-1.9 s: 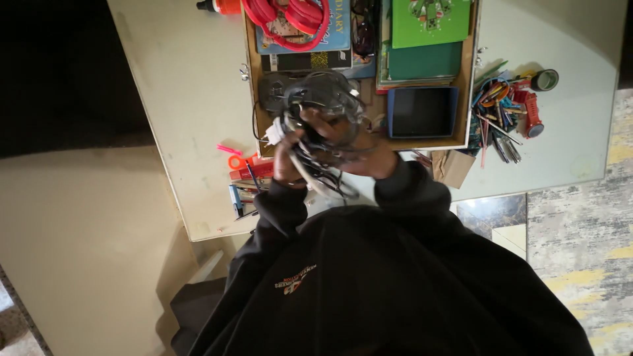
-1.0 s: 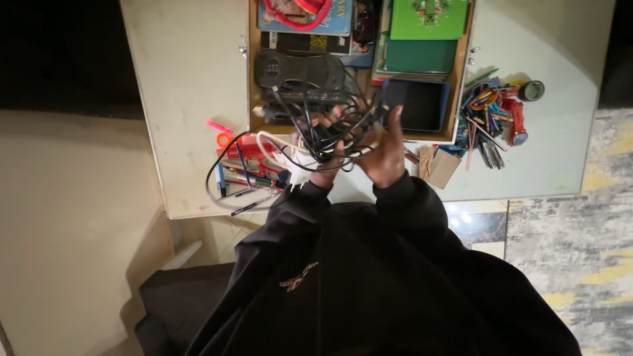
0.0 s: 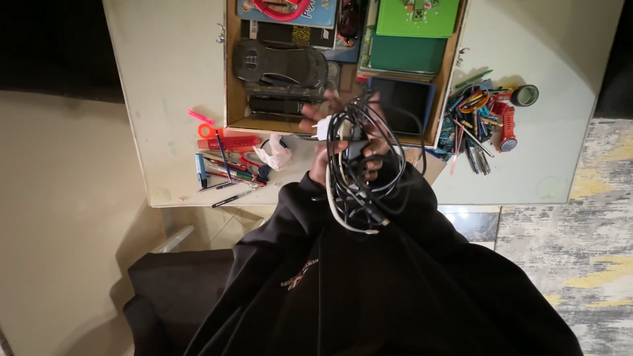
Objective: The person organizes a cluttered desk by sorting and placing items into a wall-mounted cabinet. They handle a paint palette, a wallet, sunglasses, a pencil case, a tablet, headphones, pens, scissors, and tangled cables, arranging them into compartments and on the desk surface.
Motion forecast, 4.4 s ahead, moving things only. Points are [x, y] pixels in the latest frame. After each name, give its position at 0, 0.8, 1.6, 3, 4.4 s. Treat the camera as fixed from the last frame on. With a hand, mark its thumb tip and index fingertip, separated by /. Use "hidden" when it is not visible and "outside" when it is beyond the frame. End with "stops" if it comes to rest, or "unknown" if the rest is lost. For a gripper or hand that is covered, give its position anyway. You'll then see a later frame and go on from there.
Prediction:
tangled bundle of black and white cables: [358, 158] [359, 156] [425, 190] [610, 100] [566, 1]
left hand: [334, 135]/[359, 120] [349, 142]/[363, 133] [406, 168]/[406, 148] [564, 128]/[573, 102] [545, 23]/[493, 22]
right hand: [431, 82]/[386, 61] [343, 195]/[359, 130] [422, 206]/[446, 163] outside outside

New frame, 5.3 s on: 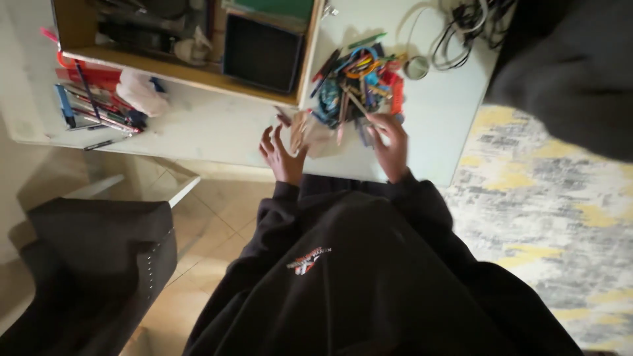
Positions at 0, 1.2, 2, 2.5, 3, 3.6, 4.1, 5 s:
teal floral pencil pouch: [332, 99] [332, 99] [308, 99] [276, 79] [300, 109] [311, 97] [333, 56] [325, 57]
left hand: [309, 146]/[281, 125] [305, 114]/[310, 109] [284, 113]/[288, 103] [252, 60]/[267, 57] [272, 116]/[255, 100] [310, 99]/[296, 85] [320, 48]/[302, 9] [281, 47]/[284, 42]
right hand: [371, 126]/[369, 116] [302, 135]/[300, 118] [333, 121]/[368, 94] [344, 117]/[335, 113] [325, 101]/[325, 102] [317, 120]/[331, 101] [354, 80]/[356, 74] [359, 46]/[348, 44]

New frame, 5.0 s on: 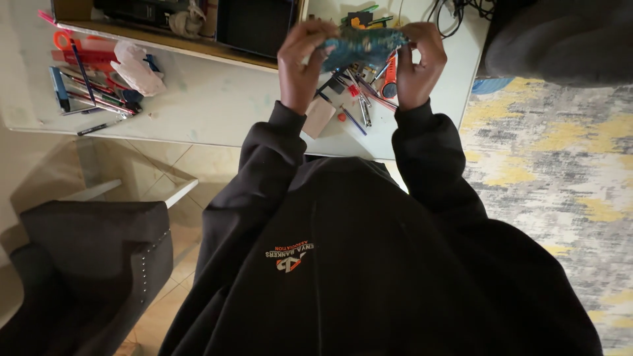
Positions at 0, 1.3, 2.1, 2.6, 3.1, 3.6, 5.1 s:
teal floral pencil pouch: [361, 47] [248, 127] [246, 106] stops
brown cardboard card: [318, 117] [318, 117] [354, 121] [377, 127] [298, 73] outside hidden
left hand: [323, 40]/[330, 34] [225, 115]/[221, 114] [343, 124]/[344, 105] [362, 124]/[359, 108] [293, 78]/[286, 67] outside outside
right hand: [403, 34]/[395, 32] [282, 125]/[279, 120] [344, 136]/[354, 112] [383, 119]/[385, 113] [319, 82]/[319, 64] [210, 2]/outside outside

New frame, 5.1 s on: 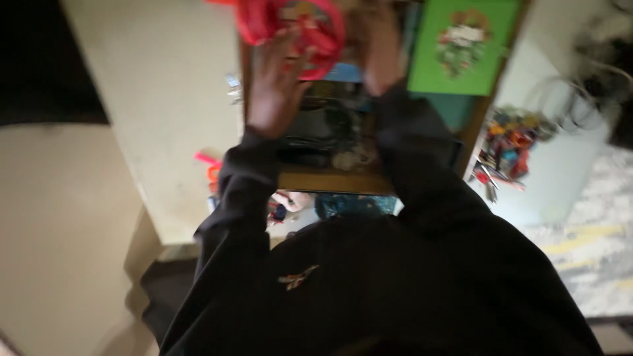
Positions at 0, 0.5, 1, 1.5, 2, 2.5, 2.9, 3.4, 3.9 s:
orange wristwatch: [520, 161] [520, 161] [520, 161] [520, 161] [520, 161] [505, 168] [523, 188] [526, 225] [470, 218]
gray marker with orange cap: hidden hidden hidden [489, 170] [525, 178] [533, 141] stops
red headphones: [292, 30] [341, 79] hidden hidden hidden hidden hidden hidden hidden
left hand: [312, 75]/[309, 50] [383, 181]/[385, 169] [484, 236]/[488, 231] [484, 220]/[485, 213] [491, 206]/[483, 193] [485, 209]/[485, 204] [510, 206]/[513, 195] [491, 215]/[490, 205] [468, 216]/[460, 203]
right hand: [361, 28]/[356, 8] [452, 188]/[445, 185] [498, 168]/[510, 157] [521, 183]/[520, 182] [543, 185]/[543, 183] [506, 178]/[518, 166] [523, 203]/[531, 200] [531, 215]/[535, 216] [484, 215]/[478, 212]

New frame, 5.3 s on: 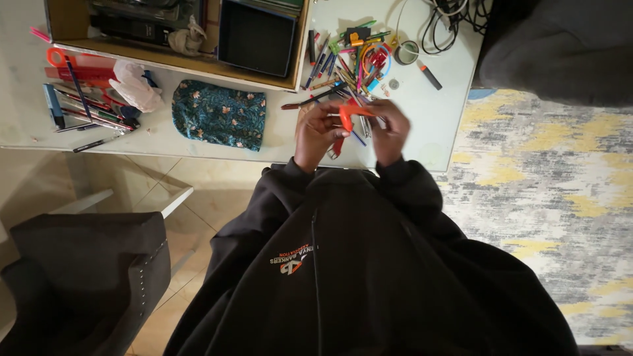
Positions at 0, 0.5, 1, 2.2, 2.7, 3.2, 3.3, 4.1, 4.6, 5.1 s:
orange wristwatch: [347, 117] [286, 120] [228, 71] [266, 40] [266, 40] [266, 40] [266, 40] [266, 40] [266, 40] hidden
orange and blue wristbands: [375, 59] [375, 59] [375, 59] hidden [393, 47] [432, 65] stops
pink crayon: hidden hidden hidden hidden hidden [392, 47] [392, 47] [372, 74] [343, 114] [367, 108]
reddish crayon: hidden hidden hidden hidden hidden [413, 52] [413, 52] [413, 52] [406, 49] [374, 81]
left hand: [349, 131]/[341, 104] [292, 113]/[276, 101] [224, 68]/[220, 64] [224, 52]/[227, 47] [376, 106]/[378, 98] [367, 108]/[370, 100] [361, 100]/[363, 93] [358, 89]/[355, 81] [340, 104]/[334, 88] [359, 93]/[366, 80]
right hand: [366, 112]/[366, 111] [286, 126]/[280, 105] [234, 79]/[235, 69] [326, 54]/[315, 53] [405, 52]/[402, 54] [442, 75]/[441, 70] [434, 66]/[432, 63] [375, 81]/[378, 76] [406, 55]/[406, 44] [381, 79]/[380, 81]

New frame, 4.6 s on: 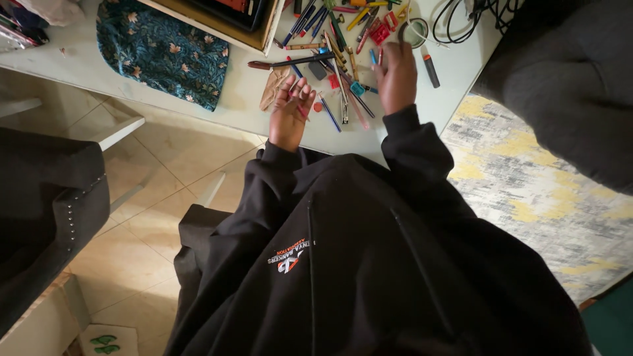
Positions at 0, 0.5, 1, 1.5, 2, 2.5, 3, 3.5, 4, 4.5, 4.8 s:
pink crayon: [300, 109] [325, 109] [310, 110] [305, 106] [294, 113] [275, 109] [281, 109] [282, 110] [286, 112] [304, 115] [292, 114]
reddish crayon: [380, 56] [337, 84] [313, 104] [304, 99] [293, 104] [274, 104] [281, 104] [282, 105] [286, 107] [304, 110] [292, 108]
tan crayon: [335, 50] [335, 50] [335, 50] [335, 85] [314, 76] [266, 91] [275, 88] [276, 89] [278, 89] [293, 93] [281, 89]
tan patterned crayon: [302, 46] [302, 46] [302, 46] [302, 46] [302, 46] [291, 39] [289, 81] [288, 91] [291, 91] [302, 93] [296, 93]
dark green crayon: [337, 34] [337, 34] [337, 34] [337, 34] [337, 34] [337, 34] [337, 34] [325, 17] [342, 37] [310, 95] [298, 99]
left hand: [299, 97]/[295, 78] [320, 91]/[331, 79] [305, 89]/[303, 66] [301, 88]/[306, 73] [288, 91]/[295, 77] [262, 87]/[263, 73] [274, 88]/[280, 71] [275, 84]/[275, 70] [281, 87]/[285, 79] [301, 90]/[303, 77] [288, 87]/[292, 78]
right hand: [379, 62]/[381, 51] [344, 85]/[343, 87] [360, 72]/[362, 70] [337, 79]/[333, 65] [319, 85]/[324, 82] [292, 34]/[285, 30] [293, 92]/[284, 88] [323, 26]/[326, 22] [337, 45]/[333, 42] [306, 94]/[308, 86] [355, 35]/[354, 35]

